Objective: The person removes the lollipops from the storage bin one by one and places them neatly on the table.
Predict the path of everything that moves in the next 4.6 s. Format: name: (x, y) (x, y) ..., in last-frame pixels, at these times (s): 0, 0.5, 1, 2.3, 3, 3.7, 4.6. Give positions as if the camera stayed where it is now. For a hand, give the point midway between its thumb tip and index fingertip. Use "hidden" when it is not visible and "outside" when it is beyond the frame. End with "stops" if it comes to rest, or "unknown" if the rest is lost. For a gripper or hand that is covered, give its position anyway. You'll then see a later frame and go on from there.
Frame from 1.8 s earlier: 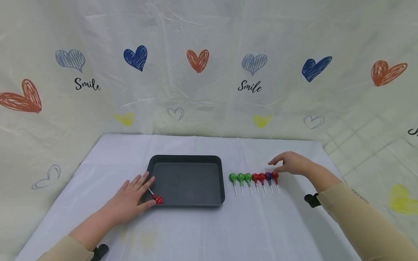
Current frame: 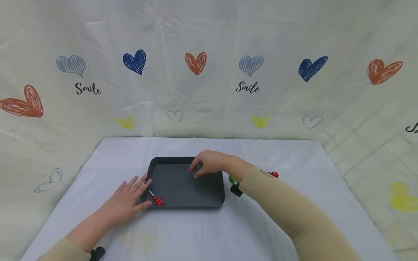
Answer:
red lollipop with white stick: (157, 199) (157, 199) (156, 199) (179, 185) (190, 176) (192, 177) (197, 182)
right hand: (198, 176) (174, 191) (163, 203) (188, 188) (197, 179) (200, 178) (200, 180)

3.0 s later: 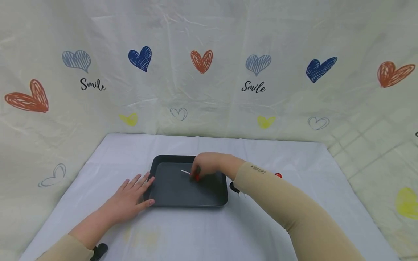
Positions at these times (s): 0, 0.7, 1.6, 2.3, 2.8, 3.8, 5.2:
red lollipop with white stick: (193, 175) (195, 176) (201, 182) (201, 183) (201, 182) (214, 169) (289, 178)
right hand: (201, 179) (203, 178) (204, 180) (201, 178) (203, 180) (218, 167) (292, 176)

